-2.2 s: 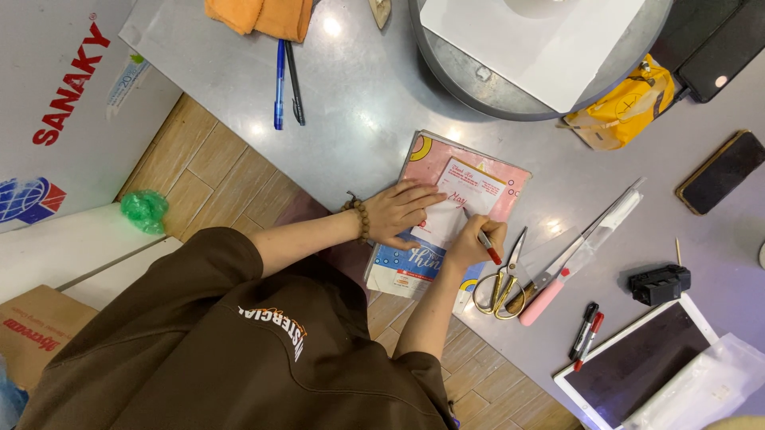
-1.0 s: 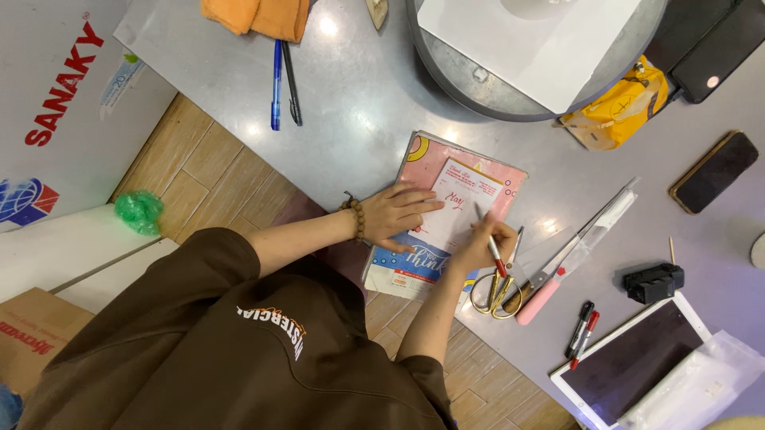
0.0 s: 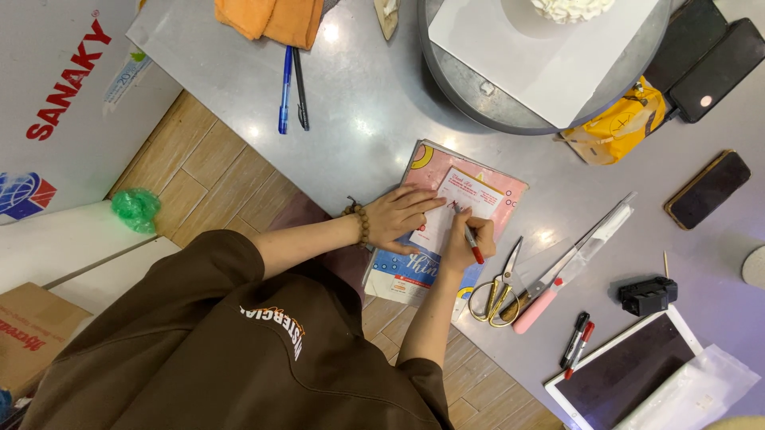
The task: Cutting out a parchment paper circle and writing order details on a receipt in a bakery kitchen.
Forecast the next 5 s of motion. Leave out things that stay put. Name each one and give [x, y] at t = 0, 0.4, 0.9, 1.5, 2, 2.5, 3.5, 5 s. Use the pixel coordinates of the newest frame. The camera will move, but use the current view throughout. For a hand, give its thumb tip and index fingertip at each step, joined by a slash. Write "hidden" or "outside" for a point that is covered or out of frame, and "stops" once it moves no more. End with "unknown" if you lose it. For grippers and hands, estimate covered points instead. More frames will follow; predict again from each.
red marker: [470, 235] [468, 236] [471, 240] [470, 237] [472, 237] [481, 249] [474, 240] [476, 239]
right hand: [469, 208]/[467, 224] [466, 208]/[464, 224] [468, 210]/[465, 227] [469, 209]/[466, 224] [470, 209]/[466, 225] [481, 219]/[475, 235] [472, 213]/[468, 229] [474, 213]/[470, 230]

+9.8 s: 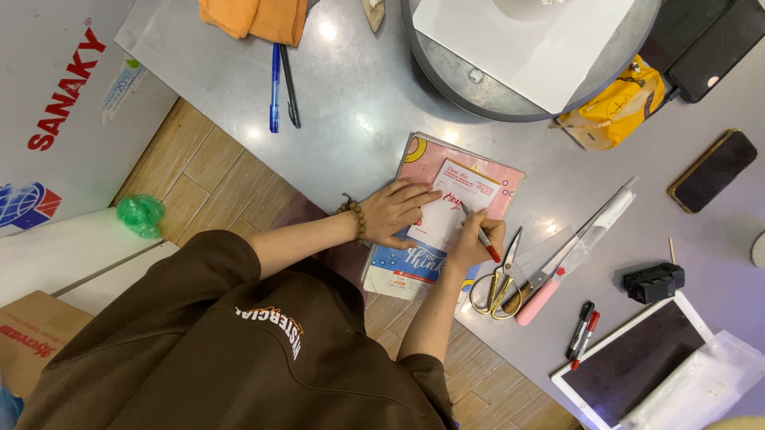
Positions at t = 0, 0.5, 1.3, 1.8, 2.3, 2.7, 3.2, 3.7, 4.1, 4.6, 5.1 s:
right hand: [484, 209]/[475, 226] [486, 218]/[481, 232] [477, 212]/[472, 228] [466, 202]/[464, 218] [469, 203]/[465, 219] [477, 210]/[473, 225] [487, 219]/[481, 234] [479, 212]/[472, 228] [475, 210]/[470, 228] [480, 212]/[473, 228] [483, 217]/[475, 230]

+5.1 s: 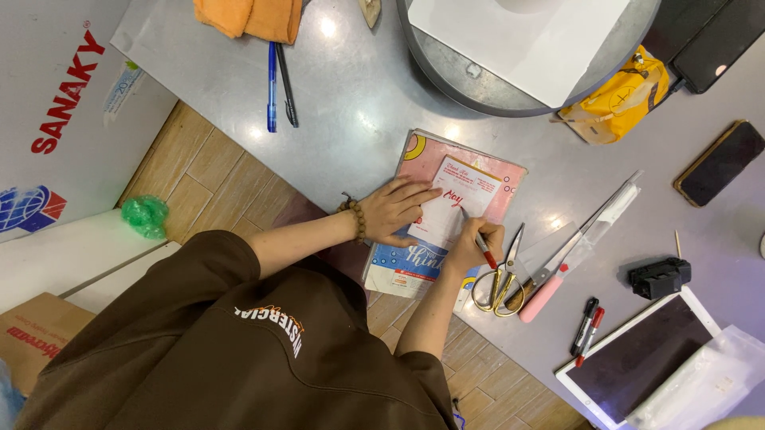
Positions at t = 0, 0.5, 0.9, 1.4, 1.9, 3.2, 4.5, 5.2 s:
red marker: [479, 240] [480, 241] [478, 239] [477, 240] [472, 238] [473, 237] [491, 357] [475, 381]
left hand: [415, 244]/[411, 214] [414, 245]/[411, 214] [414, 245]/[411, 214] [415, 245]/[411, 213] [415, 244]/[409, 215] [413, 242]/[408, 214] [455, 306]/[468, 304] [449, 355]/[425, 352]
right hand: [483, 217]/[475, 230] [483, 219]/[476, 233] [482, 217]/[475, 231] [481, 215]/[474, 230] [477, 212]/[471, 229] [475, 211]/[470, 228] [505, 354]/[486, 333] [477, 373]/[462, 355]

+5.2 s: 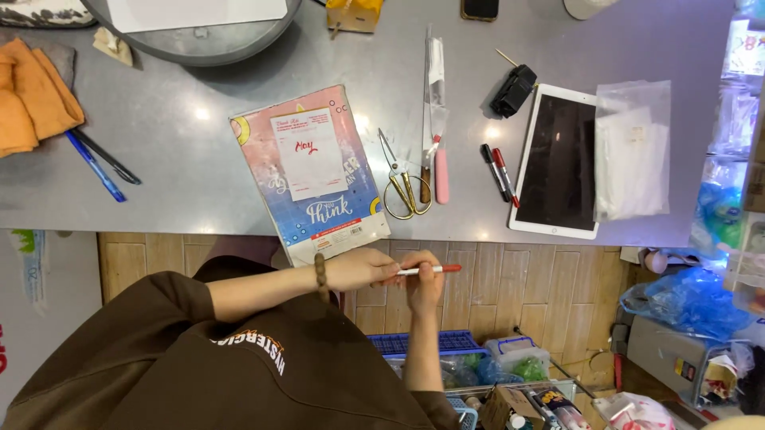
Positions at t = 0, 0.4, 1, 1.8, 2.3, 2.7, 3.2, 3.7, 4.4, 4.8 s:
red marker: [426, 270] [475, 167] stops
black marker: [494, 172] [494, 172] [511, 188] [381, 222] [347, 184] [345, 189] [342, 187] [340, 186] [347, 187] [354, 187]
left hand: [396, 267]/[381, 280] [404, 294]/[401, 279] [388, 295]/[388, 287] [333, 273]/[332, 282] [315, 229]/[294, 211] [311, 218]/[291, 201] stops
right hand: [430, 264]/[414, 262] [471, 166]/[479, 165] [499, 190]/[512, 186] [356, 242]/[369, 238] [324, 166]/[338, 175] [329, 168]/[338, 179] [326, 166]/[335, 177] [325, 165]/[335, 177] [330, 165]/[340, 177] [340, 163]/[347, 178]

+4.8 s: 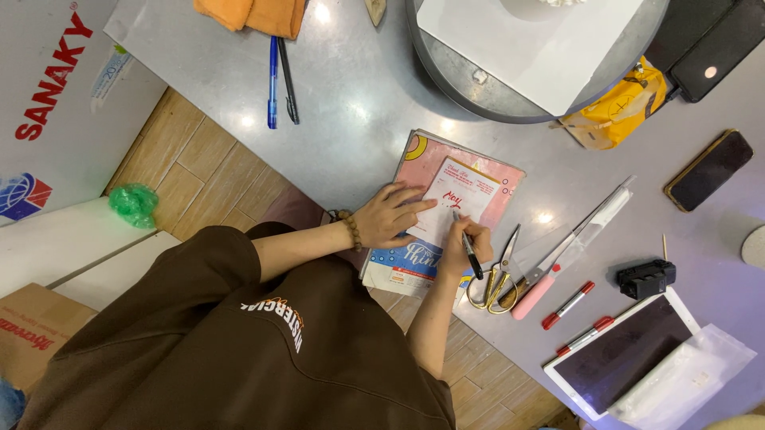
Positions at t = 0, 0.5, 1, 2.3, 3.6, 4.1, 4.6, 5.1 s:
black marker: [469, 248] [467, 246] [476, 251] [478, 252] [477, 253] [477, 253] [476, 258] [451, 242]
right hand: [467, 214]/[464, 231] [465, 213]/[463, 230] [477, 220]/[471, 234] [478, 220]/[473, 235] [480, 224]/[475, 235] [480, 223]/[474, 237] [475, 224]/[472, 241] [447, 208]/[447, 220]

